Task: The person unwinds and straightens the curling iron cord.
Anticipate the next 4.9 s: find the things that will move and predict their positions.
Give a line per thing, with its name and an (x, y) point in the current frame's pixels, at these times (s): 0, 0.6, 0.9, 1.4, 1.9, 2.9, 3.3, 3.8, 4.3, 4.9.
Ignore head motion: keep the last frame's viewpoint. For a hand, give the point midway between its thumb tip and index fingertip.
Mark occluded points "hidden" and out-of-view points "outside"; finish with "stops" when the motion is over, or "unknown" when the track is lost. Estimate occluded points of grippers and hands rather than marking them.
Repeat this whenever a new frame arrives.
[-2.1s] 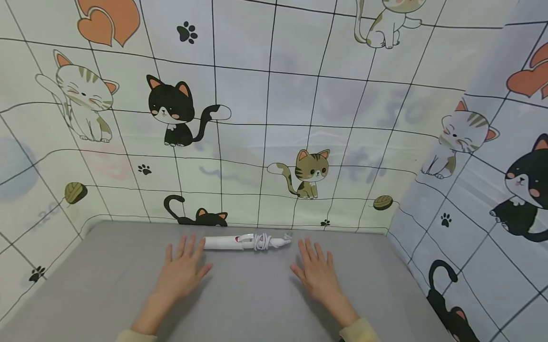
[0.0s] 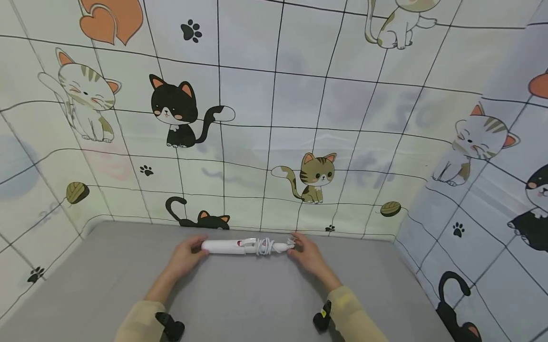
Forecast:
white corded curling iron: (247, 247) (247, 250) (249, 252) (249, 260) (248, 265) (250, 272) stops
left hand: (210, 245) (208, 251) (207, 254) (204, 259) (206, 257) (214, 267) (213, 268) (216, 273) (219, 275) (219, 277)
right hand: (293, 243) (294, 246) (298, 249) (302, 261) (302, 267) (308, 270) (311, 270) stops

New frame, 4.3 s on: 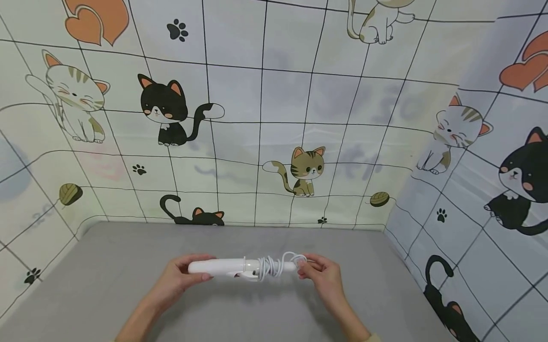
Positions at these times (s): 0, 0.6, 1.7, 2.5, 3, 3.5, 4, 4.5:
white corded curling iron: (246, 267) (245, 268) (246, 272) (242, 272) (240, 274) (240, 275) (230, 266) (228, 268)
left hand: (214, 268) (214, 270) (214, 271) (211, 272) (209, 273) (209, 274) (199, 271) (195, 270)
right hand: (303, 259) (303, 256) (303, 264) (301, 256) (291, 265) (294, 267) (309, 264) (320, 265)

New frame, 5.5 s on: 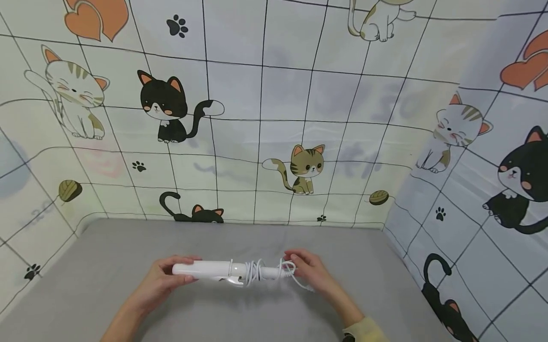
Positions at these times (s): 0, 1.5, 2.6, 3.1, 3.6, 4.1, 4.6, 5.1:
white corded curling iron: (231, 272) (219, 271) (224, 273) (225, 275) (224, 274) (220, 270) (215, 268) (214, 270)
left hand: (197, 272) (185, 273) (190, 275) (191, 276) (189, 275) (185, 274) (180, 273) (180, 274)
right hand: (292, 256) (312, 264) (292, 257) (282, 255) (284, 254) (290, 262) (298, 279) (312, 276)

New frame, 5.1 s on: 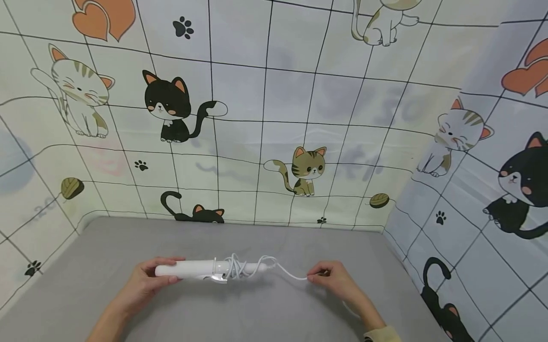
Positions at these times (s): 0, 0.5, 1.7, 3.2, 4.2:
right hand: (311, 277) (311, 271) (274, 260) (298, 266) (287, 261)

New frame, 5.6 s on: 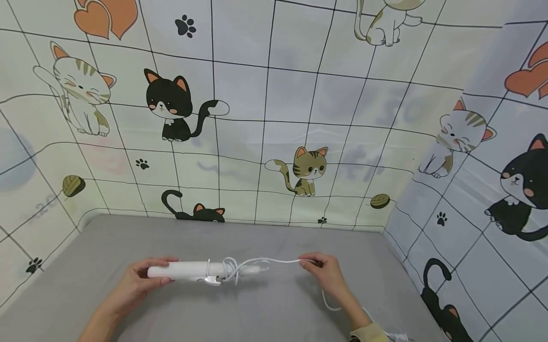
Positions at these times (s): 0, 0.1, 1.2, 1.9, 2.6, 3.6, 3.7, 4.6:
white corded curling iron: (208, 272) (209, 272) (205, 261) (206, 267) (205, 270) (203, 272) (203, 273) (194, 265)
left hand: (173, 273) (173, 274) (167, 269) (168, 272) (168, 274) (164, 276) (164, 277) (155, 272)
right hand: (303, 261) (304, 261) (323, 258) (297, 248) (277, 244) (272, 253) (274, 252) (303, 236)

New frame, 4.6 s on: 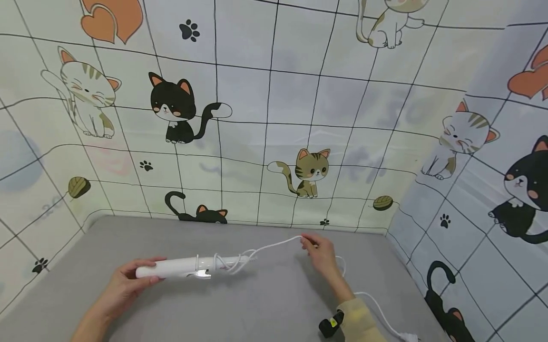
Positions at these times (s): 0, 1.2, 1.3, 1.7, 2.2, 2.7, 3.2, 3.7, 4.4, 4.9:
white corded curling iron: (197, 266) (193, 261) stops
right hand: (305, 238) (290, 250) (285, 251) (267, 262) (258, 274) (273, 262) (291, 249) (299, 243) (280, 250) (262, 252)

